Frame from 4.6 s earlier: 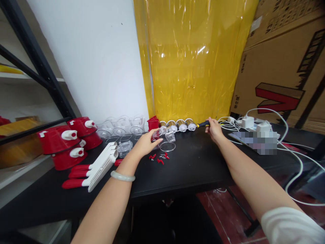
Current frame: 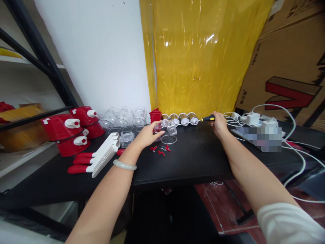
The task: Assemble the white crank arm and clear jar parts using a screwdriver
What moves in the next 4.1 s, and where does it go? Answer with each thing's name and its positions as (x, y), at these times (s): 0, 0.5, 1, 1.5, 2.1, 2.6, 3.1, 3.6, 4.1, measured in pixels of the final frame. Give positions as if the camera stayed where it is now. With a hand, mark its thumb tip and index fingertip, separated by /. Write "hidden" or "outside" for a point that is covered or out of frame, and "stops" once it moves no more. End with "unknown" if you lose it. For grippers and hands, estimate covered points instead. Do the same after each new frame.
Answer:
right hand: (214, 112)/(212, 114) (218, 108)/(214, 116) (216, 112)/(212, 113) (217, 114)/(211, 113) (222, 111)/(213, 115) (217, 109)/(213, 114) (212, 110)/(212, 113) (215, 112)/(211, 112) (217, 114)/(211, 111)

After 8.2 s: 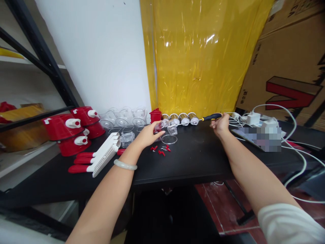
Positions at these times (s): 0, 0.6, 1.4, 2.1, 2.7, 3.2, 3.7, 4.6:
right hand: (224, 109)/(216, 115) (217, 111)/(211, 113) (217, 109)/(216, 116) (215, 112)/(213, 112) (215, 113)/(212, 111) (220, 111)/(213, 113) (214, 110)/(213, 111) (215, 111)/(212, 112)

